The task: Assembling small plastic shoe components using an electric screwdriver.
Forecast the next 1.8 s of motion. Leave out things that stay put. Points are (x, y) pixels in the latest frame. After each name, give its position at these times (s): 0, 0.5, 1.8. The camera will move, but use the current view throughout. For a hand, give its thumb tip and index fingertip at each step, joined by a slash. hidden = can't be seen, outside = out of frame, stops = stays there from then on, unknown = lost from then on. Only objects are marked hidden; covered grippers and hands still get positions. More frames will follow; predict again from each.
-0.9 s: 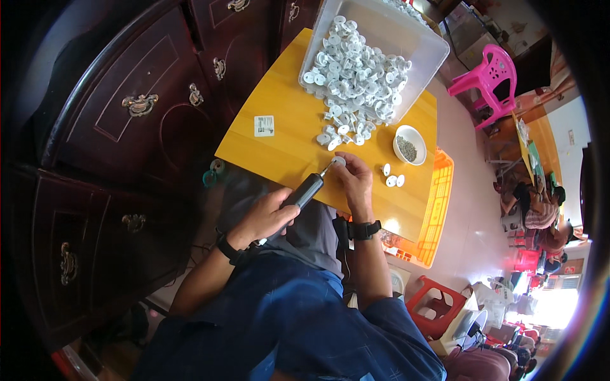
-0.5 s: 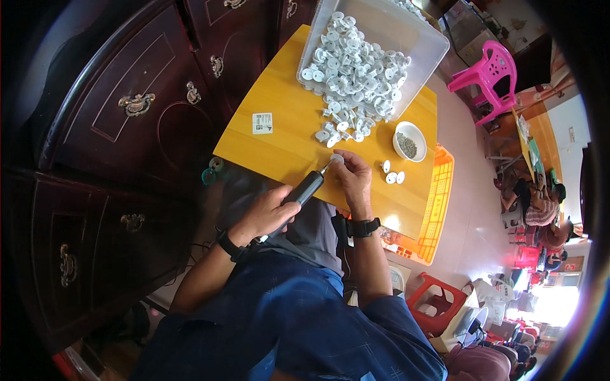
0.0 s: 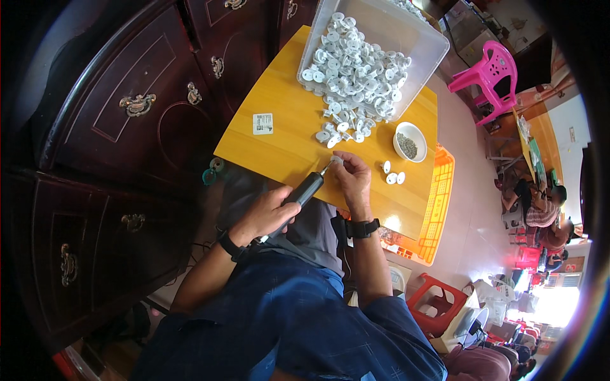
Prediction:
white round plastic shoe component: (336, 160) (337, 160) (354, 153)
right hand: (334, 163)/(334, 155) (333, 162)/(333, 155) (346, 159)/(339, 158)

